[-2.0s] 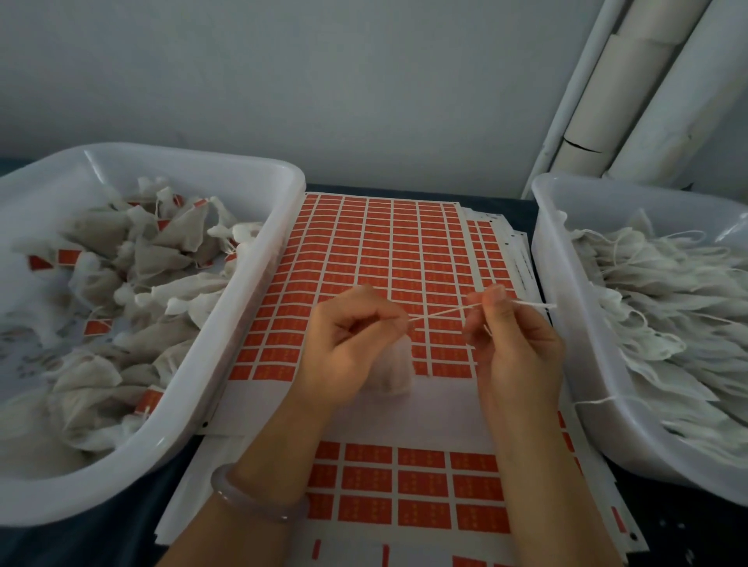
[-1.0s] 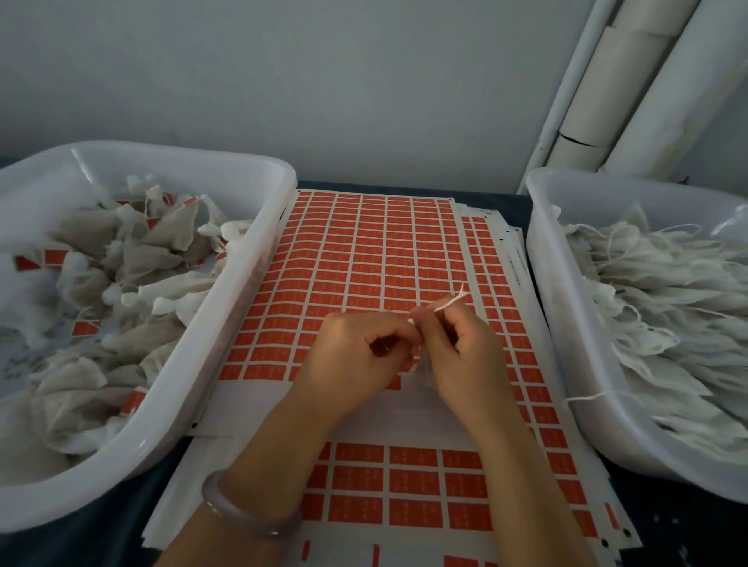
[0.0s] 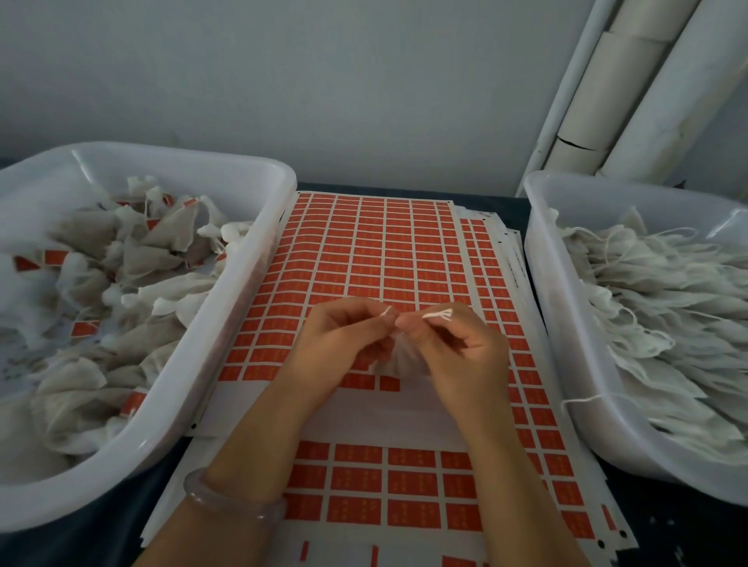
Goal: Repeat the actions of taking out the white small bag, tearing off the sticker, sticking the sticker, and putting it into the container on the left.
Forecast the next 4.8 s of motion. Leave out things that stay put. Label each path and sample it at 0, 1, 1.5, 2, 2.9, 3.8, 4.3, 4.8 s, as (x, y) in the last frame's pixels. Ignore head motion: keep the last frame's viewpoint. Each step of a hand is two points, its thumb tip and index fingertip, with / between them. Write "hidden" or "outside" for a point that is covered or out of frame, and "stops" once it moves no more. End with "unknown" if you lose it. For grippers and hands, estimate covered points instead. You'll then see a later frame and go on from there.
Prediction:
white drawstring tea bag: (401, 357) (401, 376) (393, 367) (392, 371) (399, 368) (396, 378) (386, 357) (342, 335)
left hand: (394, 319)/(406, 325) (405, 316)/(409, 335) (391, 315)/(405, 312) (389, 325)/(402, 333) (396, 311)/(408, 335) (403, 326)/(403, 333) (395, 340)/(395, 350) (331, 281)/(343, 299)
right hand: (401, 314)/(400, 320) (396, 317)/(382, 315) (393, 327)/(396, 333) (384, 323)/(391, 327) (425, 322)/(434, 320) (406, 310)/(403, 319) (429, 301)/(406, 317) (480, 282)/(433, 305)

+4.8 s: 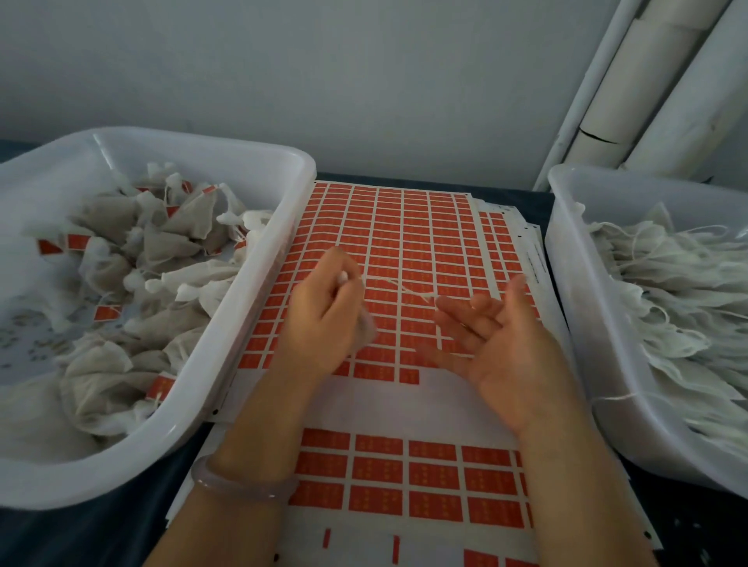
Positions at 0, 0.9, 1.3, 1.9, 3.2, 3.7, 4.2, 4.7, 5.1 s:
white drawstring tea bag: (363, 325) (382, 340) (389, 346) (403, 415) (346, 411) (344, 410) (344, 411) (343, 413) (355, 413)
red sticker label: (406, 375) (406, 375) (406, 375) (406, 375) (406, 375) (409, 367) (413, 359) (416, 352) (420, 361)
left hand: (353, 270)/(366, 289) (429, 394)/(425, 334) (432, 374)/(421, 317) (428, 383)/(424, 338) (432, 370)/(426, 339) (430, 354)/(429, 347) (426, 352)/(432, 344) (419, 337)/(425, 343) (447, 375)/(445, 353)
right hand: (506, 276)/(455, 298) (506, 283)/(449, 304) (503, 279)/(460, 298) (506, 412)/(442, 431) (441, 363)/(457, 340) (443, 358)/(466, 336) (429, 367)/(460, 335) (429, 370)/(464, 337) (435, 369)/(456, 344)

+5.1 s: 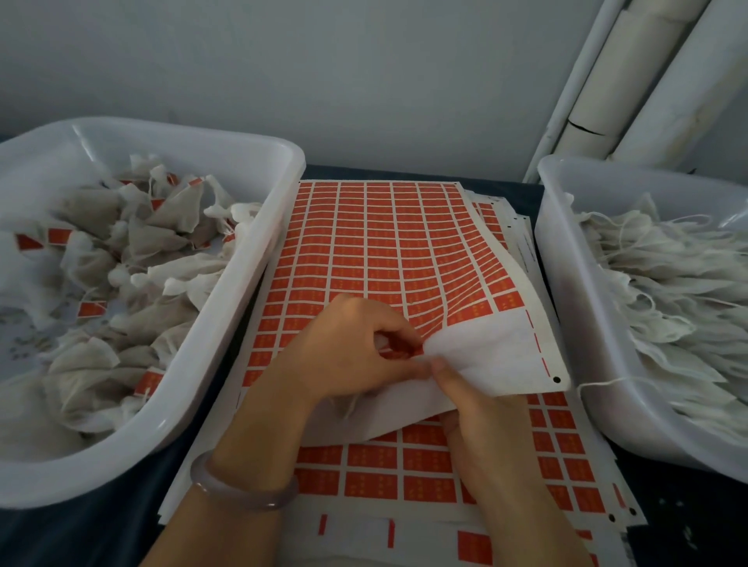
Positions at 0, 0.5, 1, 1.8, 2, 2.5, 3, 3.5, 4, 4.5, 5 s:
white drawstring tea bag: (348, 406) (347, 411) (349, 400) (358, 369) (356, 372) (348, 380) (369, 360) (389, 355) (397, 373) stops
red sticker label: (413, 352) hidden hidden (400, 305) (402, 296) (445, 284) (451, 283) (449, 295) (435, 298) stops
left hand: (440, 366)/(437, 344) (434, 353)/(434, 341) (416, 336)/(427, 337) (386, 281)/(400, 292) (388, 279)/(402, 282) (404, 316)/(386, 299) (395, 307)/(396, 286) (398, 304)/(427, 285) (423, 334)/(447, 271) (427, 337)/(449, 272) (433, 311)/(444, 274)
right hand: (427, 360)/(448, 335) (432, 353)/(460, 312) (428, 353)/(461, 322) (422, 258)/(398, 296) (408, 292)/(386, 300) (448, 300)/(439, 284) (444, 298)/(446, 280) (453, 298)/(453, 267) (435, 310)/(444, 262) (436, 313)/(447, 261) (435, 315)/(451, 263)

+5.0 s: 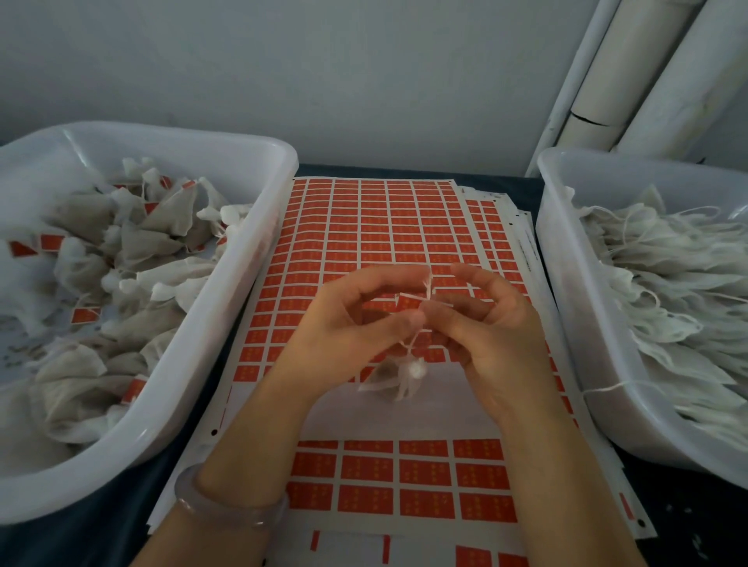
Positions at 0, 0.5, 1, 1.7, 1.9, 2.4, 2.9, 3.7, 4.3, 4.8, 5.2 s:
white drawstring tea bag: (394, 376) (395, 375) (395, 372) (395, 375) (394, 369) (247, 202) (169, 257) stops
white drawstring tea bag: hidden hidden hidden hidden hidden hidden hidden hidden (479, 200) (371, 313) (375, 327)
red sticker label: (411, 304) (423, 296) (424, 295) (419, 297) (408, 293) hidden hidden hidden hidden hidden hidden
left hand: (424, 313)/(436, 274) (415, 297)/(427, 288) (416, 299)/(428, 286) (412, 298)/(424, 294) (392, 285)/(401, 286) (264, 234)/(311, 234) (296, 229)/(327, 227) (545, 184)/(544, 177) (505, 172)/(484, 151) (395, 281)/(396, 255) (408, 294)/(406, 301)
right hand: (426, 317)/(444, 262) (427, 303)/(449, 257) (421, 297)/(455, 260) (416, 299)/(450, 261) (403, 307)/(430, 261) (244, 163)/(257, 141) (310, 183)/(313, 178) (568, 206)/(563, 206) (472, 161)/(482, 144) (412, 284)/(414, 273) (415, 286)/(414, 291)

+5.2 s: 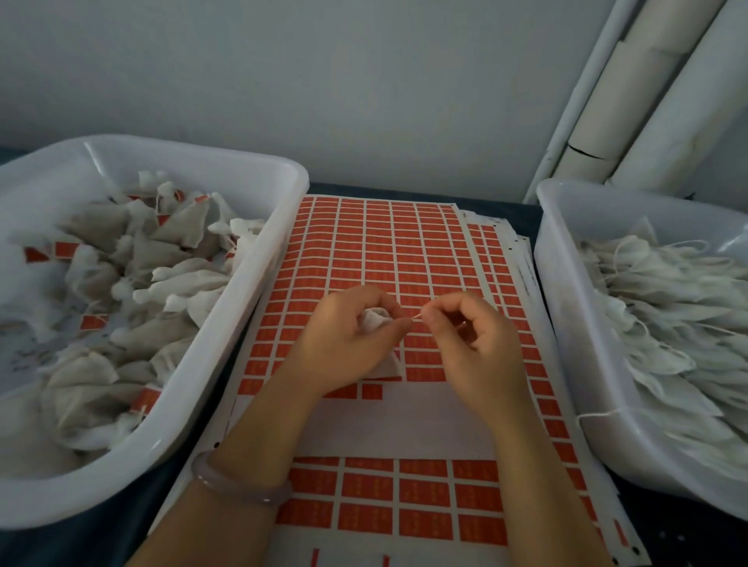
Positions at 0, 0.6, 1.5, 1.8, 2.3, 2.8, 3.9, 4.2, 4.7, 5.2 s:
white drawstring tea bag: (380, 345) (381, 348) (400, 336) (406, 337) (408, 330) (418, 373) (416, 376) (397, 375) (402, 380) (406, 376)
left hand: (412, 314)/(411, 321) (396, 297)/(400, 305) (400, 323)/(406, 321) (402, 349)/(400, 328) (390, 321)/(412, 320) (406, 335)/(424, 338) (412, 325)/(416, 337) (408, 322)/(414, 331) (403, 321)/(411, 327) (400, 320)/(412, 328)
right hand: (420, 307)/(420, 312) (451, 287)/(417, 337) (383, 359)/(386, 363) (403, 348)/(397, 354) (389, 340)/(387, 331) (399, 334)/(394, 320) (424, 298)/(404, 322) (402, 327)/(391, 316) (403, 328)/(406, 332) (416, 323)/(420, 330)

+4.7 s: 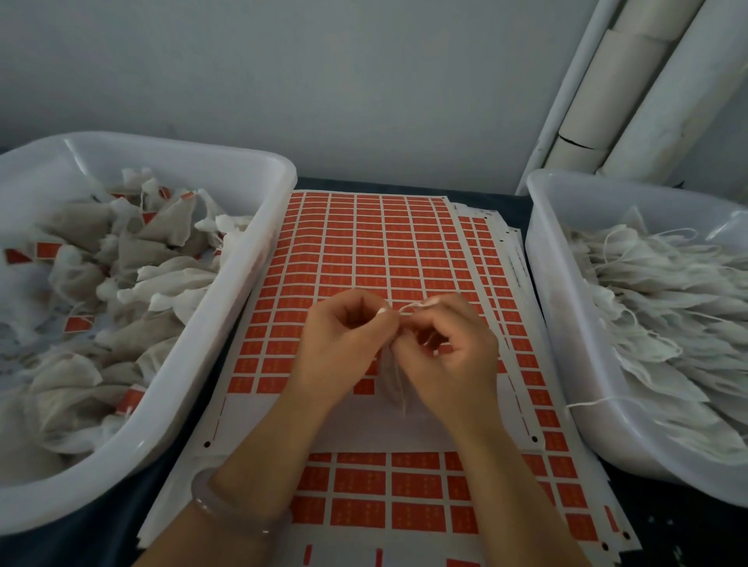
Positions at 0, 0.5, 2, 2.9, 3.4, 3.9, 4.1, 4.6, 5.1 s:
white drawstring tea bag: (393, 374) (396, 371) (402, 360) (399, 358) (390, 364) (398, 370) (396, 374) (385, 374) hidden
left hand: (393, 315)/(401, 321) (390, 315)/(402, 322) (386, 312)/(403, 323) (385, 304)/(402, 317) (403, 315)/(411, 315) (402, 318)/(406, 335) (400, 322)/(396, 341) (398, 318)/(398, 335) (384, 400)/(396, 325)
right hand: (393, 323)/(396, 326) (406, 317)/(410, 324) (421, 311)/(421, 318) (400, 316)/(396, 307) (412, 302)/(412, 309) (449, 287)/(427, 298) (449, 291)/(438, 307) (444, 291)/(433, 304) (468, 285)/(456, 289)

